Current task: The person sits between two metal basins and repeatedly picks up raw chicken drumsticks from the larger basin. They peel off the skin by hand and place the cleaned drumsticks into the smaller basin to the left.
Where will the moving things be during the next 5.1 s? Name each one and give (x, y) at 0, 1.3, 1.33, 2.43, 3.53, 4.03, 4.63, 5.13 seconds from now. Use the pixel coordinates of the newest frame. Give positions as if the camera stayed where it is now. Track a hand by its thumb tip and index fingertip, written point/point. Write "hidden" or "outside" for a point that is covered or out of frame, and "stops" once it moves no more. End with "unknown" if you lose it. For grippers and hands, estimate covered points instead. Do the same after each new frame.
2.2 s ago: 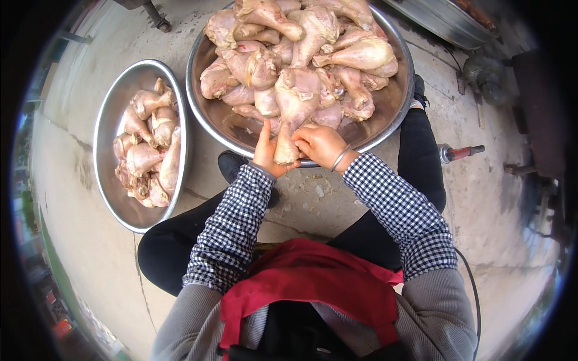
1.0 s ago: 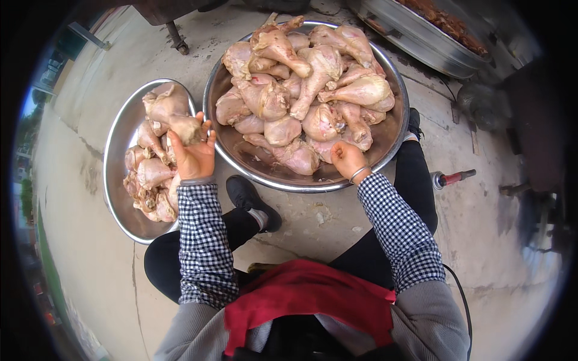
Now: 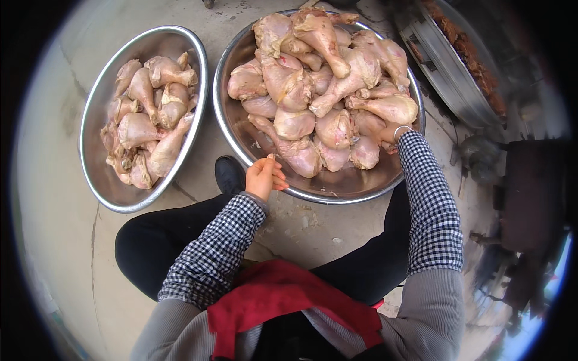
raw pink chicken drumstick: (372, 126) (308, 153) stops
left hand: (269, 155)/(278, 166) (295, 164)/(310, 170) (295, 165)/(309, 170) (297, 167)/(310, 177) stops
right hand: (376, 141)/(383, 146) (311, 185)/(310, 182) (310, 186)/(310, 182) (309, 183)/(310, 179) (309, 181)/(313, 180) (308, 188)/(310, 181) (318, 172)/(322, 172) (309, 176)/(310, 180)

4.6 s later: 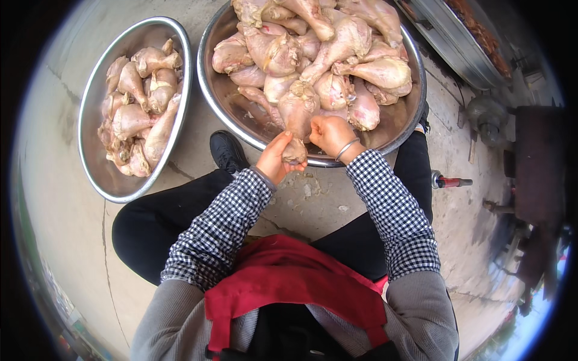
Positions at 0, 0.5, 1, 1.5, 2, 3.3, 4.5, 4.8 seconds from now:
raw pink chicken drumstick: (298, 114) (298, 112) (298, 111) (298, 109) (299, 109) (301, 83) (301, 92) (302, 91)
left hand: (288, 131)/(303, 139) (286, 129)/(305, 140) (287, 129)/(305, 140) (286, 128)/(305, 140) (287, 128)/(306, 141) (279, 127)/(274, 99) (289, 133)/(282, 111) (289, 132)/(282, 111)
right hand: (311, 135)/(316, 135) (301, 140)/(303, 144) (303, 138)/(308, 136) (300, 139)/(299, 131) (306, 130)/(307, 127) (320, 135)/(322, 137) (318, 101)/(324, 98) (325, 88)/(325, 91)

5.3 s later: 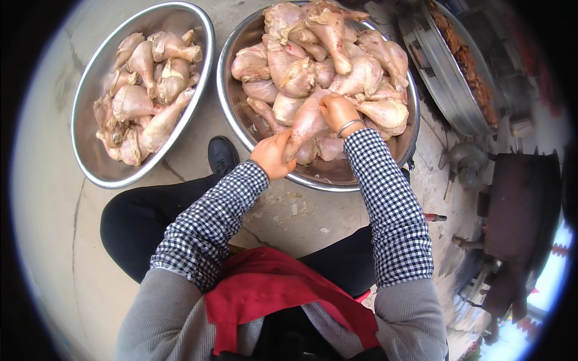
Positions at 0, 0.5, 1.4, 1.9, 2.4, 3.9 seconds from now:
raw pink chicken drumstick: (309, 119) (313, 121) (314, 120) (315, 120) (314, 119) (162, 52)
left hand: (294, 159)/(290, 131) (297, 163)/(291, 131) (294, 167)/(289, 130) (293, 166)/(288, 130) (294, 168)/(289, 130) (266, 106)/(270, 108)
right hand: (321, 107)/(323, 104) (337, 98)/(337, 98) (298, 155)/(302, 158) (291, 157)/(295, 156) (308, 152)/(310, 154) (294, 215)/(296, 213)

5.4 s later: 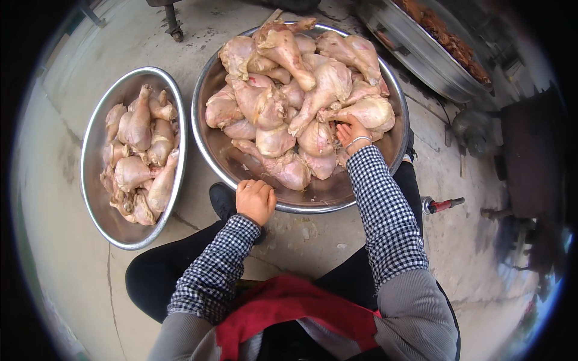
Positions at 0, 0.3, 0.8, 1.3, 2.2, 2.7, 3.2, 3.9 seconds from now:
pale yellowish raw chicken drumstick: (367, 113) (366, 113) (364, 126) (309, 152) (298, 195) (289, 193) stops
left hand: (272, 191)/(271, 191) (270, 193)/(269, 192) (277, 186)/(273, 186) (311, 201)/(308, 197) (294, 232)/(287, 232) (293, 235)/(281, 238) stops
right hand: (349, 114)/(346, 119) (370, 104)/(363, 109) (360, 137)/(351, 125) (305, 181)/(302, 149) (318, 181)/(323, 179) (313, 188)/(313, 187) (304, 193)/(309, 192) (308, 183)/(307, 178)

